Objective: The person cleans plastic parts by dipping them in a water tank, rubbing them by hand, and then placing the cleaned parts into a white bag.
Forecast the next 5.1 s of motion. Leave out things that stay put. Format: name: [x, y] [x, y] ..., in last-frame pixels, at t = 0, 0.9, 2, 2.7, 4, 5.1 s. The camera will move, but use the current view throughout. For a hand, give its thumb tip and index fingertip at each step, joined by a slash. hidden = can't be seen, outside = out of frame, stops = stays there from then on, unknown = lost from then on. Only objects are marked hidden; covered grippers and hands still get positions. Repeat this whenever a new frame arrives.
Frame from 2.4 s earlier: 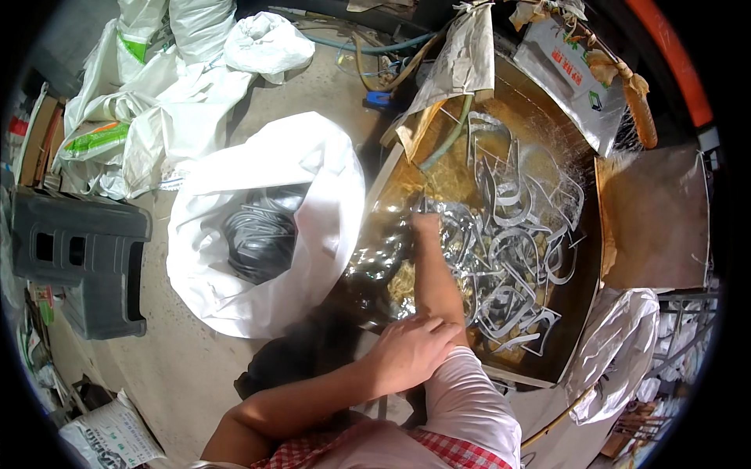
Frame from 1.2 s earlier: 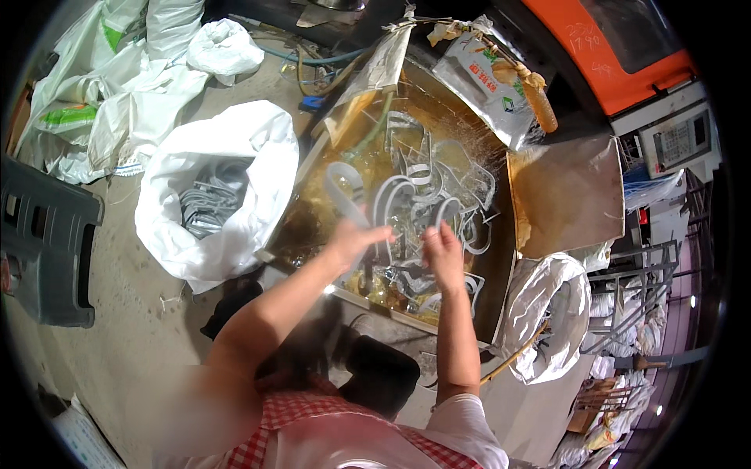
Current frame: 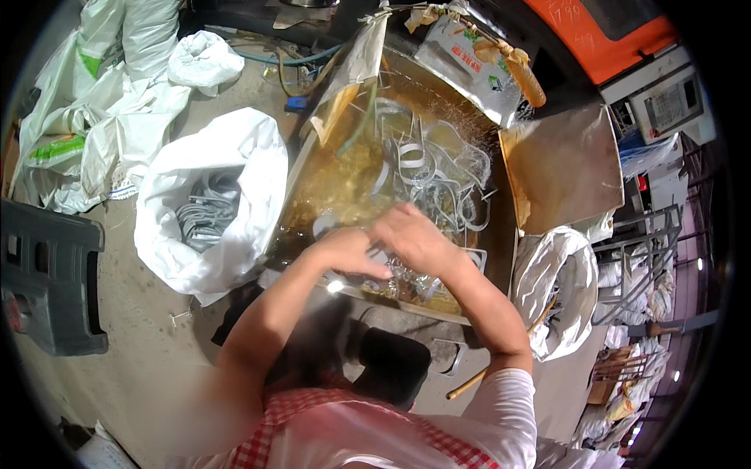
bunch of grey plastic handles: [366, 249] [455, 161] [386, 210] [371, 229] [399, 185] [208, 131]
left hand: [385, 273]/[377, 252] [433, 208]/[415, 153] [382, 253]/[379, 228] [363, 215]/[387, 216] [376, 207]/[352, 183] [208, 181]/[169, 170]
right hand: [389, 242]/[382, 234] [400, 239]/[381, 239] [432, 238]/[436, 231] [393, 267]/[386, 262] [423, 199]/[422, 201] [358, 220]/[373, 191]

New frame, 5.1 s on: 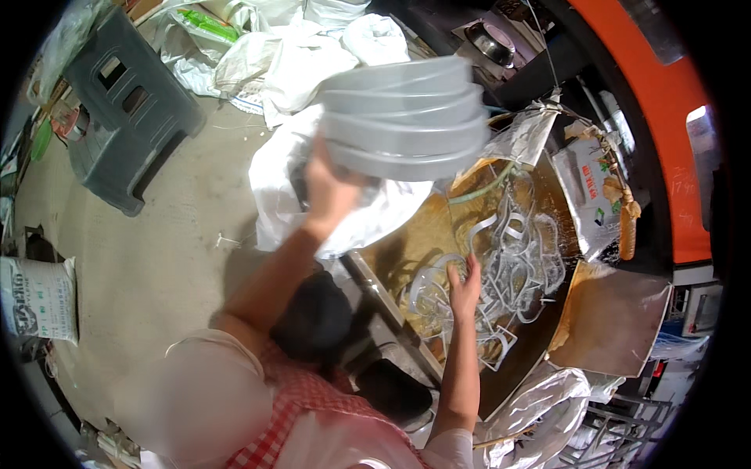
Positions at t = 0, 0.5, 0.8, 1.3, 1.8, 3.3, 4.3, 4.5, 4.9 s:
white woven sack of grey parts: [329, 199] [339, 170] [342, 166] [342, 187] [353, 179] [347, 175] stops
bunch of grey plastic handles: [399, 123] [343, 160] [361, 190] [332, 210] hidden hidden hidden hidden hidden
bunch of grey plastic handles: hidden hidden hidden hidden hidden [477, 258] [450, 254] [441, 240] [450, 229]
left hand: [371, 163]/[341, 128] [312, 142]/[328, 121] [368, 169]/[372, 168] [386, 165]/[385, 161] [365, 163]/[359, 160] [456, 274]/[458, 267] [450, 257]/[444, 247] [451, 254]/[451, 247] [444, 274]/[440, 269]
right hand: [447, 270]/[472, 254] [423, 199]/[441, 182] [421, 204]/[439, 182] [407, 248]/[427, 219] [418, 322]/[427, 311] [456, 284]/[459, 272] [429, 276]/[443, 264] [454, 283]/[456, 278] [419, 299]/[422, 286]

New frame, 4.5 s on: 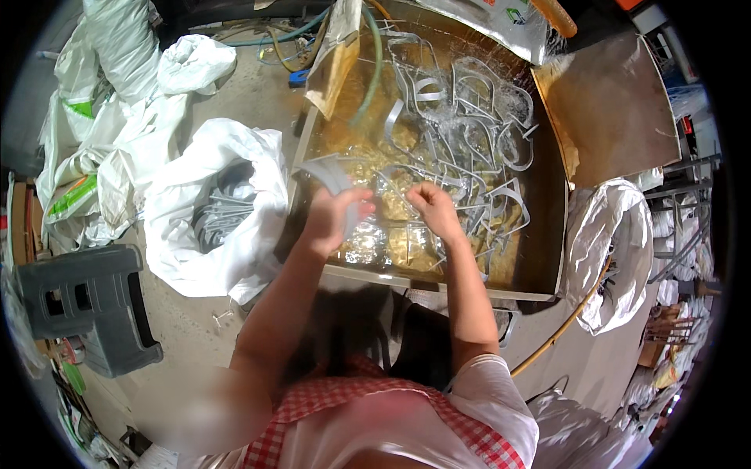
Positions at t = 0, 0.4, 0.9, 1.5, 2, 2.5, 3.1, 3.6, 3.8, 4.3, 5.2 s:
bunch of grey plastic handles: [338, 185] [340, 165] [388, 205] [368, 197] [382, 181] [391, 215] [400, 228] [400, 142] [386, 121] [399, 111] [227, 206]
left hand: [356, 190]/[357, 180] [372, 210]/[366, 208] [390, 239]/[388, 230] [376, 230]/[375, 221] [408, 213]/[411, 199] [405, 236]/[419, 215] [407, 237]/[417, 206] [377, 190]/[365, 175] [362, 168]/[354, 160] [343, 172]/[328, 157] [216, 218]/[220, 224]
right hand: [399, 205]/[399, 197] [393, 235]/[387, 222] [443, 172]/[442, 166] [457, 161]/[454, 165] [471, 186]/[451, 171] [423, 183]/[397, 143] [410, 198]/[407, 180] [453, 173]/[441, 157] [472, 190]/[431, 177] [466, 204]/[474, 191] [279, 173]/[273, 147]

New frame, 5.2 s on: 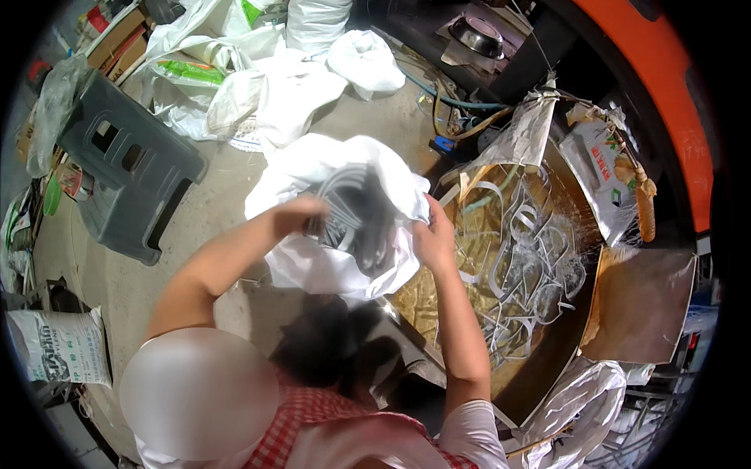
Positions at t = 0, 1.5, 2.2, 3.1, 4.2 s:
bunch of grey plastic handles: hidden hidden [498, 317] [478, 274] [473, 275]
left hand: [329, 210]/[329, 218] [459, 342]/[465, 337] [472, 325]/[477, 308] [467, 283]/[467, 282] [455, 284]/[445, 286]
right hand: [416, 220]/[422, 197] [444, 353]/[449, 347] [507, 339]/[508, 328] [490, 327]/[474, 334] [536, 313]/[533, 308]

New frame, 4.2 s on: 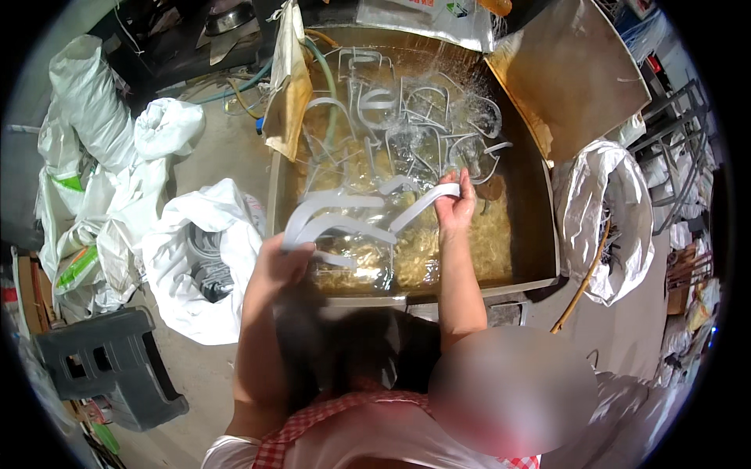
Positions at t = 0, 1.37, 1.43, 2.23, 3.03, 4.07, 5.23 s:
bunch of grey plastic handles: [329, 220] [339, 216] [331, 216] [379, 167] [317, 160] [167, 186] hidden
left hand: [316, 246]/[313, 252] [344, 231]/[356, 212] [344, 231]/[353, 213] [361, 223]/[308, 182] [317, 213]/[290, 197] [158, 284]/[118, 286] [247, 302]/[221, 273]
right hand: [465, 177]/[458, 175] [386, 274]/[371, 253] [383, 267]/[367, 239] [412, 173]/[413, 170] [432, 222]/[401, 228] [189, 203]/[191, 187] [268, 263]/[264, 250]

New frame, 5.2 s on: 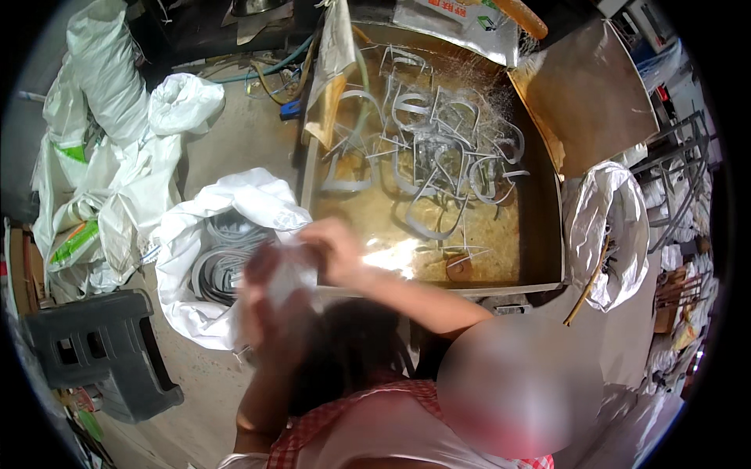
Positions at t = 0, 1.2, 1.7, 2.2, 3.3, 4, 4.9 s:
bunch of grey plastic handles: hidden [366, 237] [367, 226] [353, 217] [366, 216] [384, 219] [371, 214]
left hand: [298, 290]/[273, 258] [366, 244]/[362, 230] [397, 258]/[385, 256] [383, 244]/[368, 243] [391, 226]/[392, 225] [405, 261]/[400, 242] [395, 227]/[389, 220]
right hand: [308, 251]/[302, 238] [368, 248]/[367, 243] [372, 164]/[367, 177] [401, 156]/[402, 147] [458, 227]/[471, 220] [412, 190]/[400, 196] [436, 181]/[433, 177]

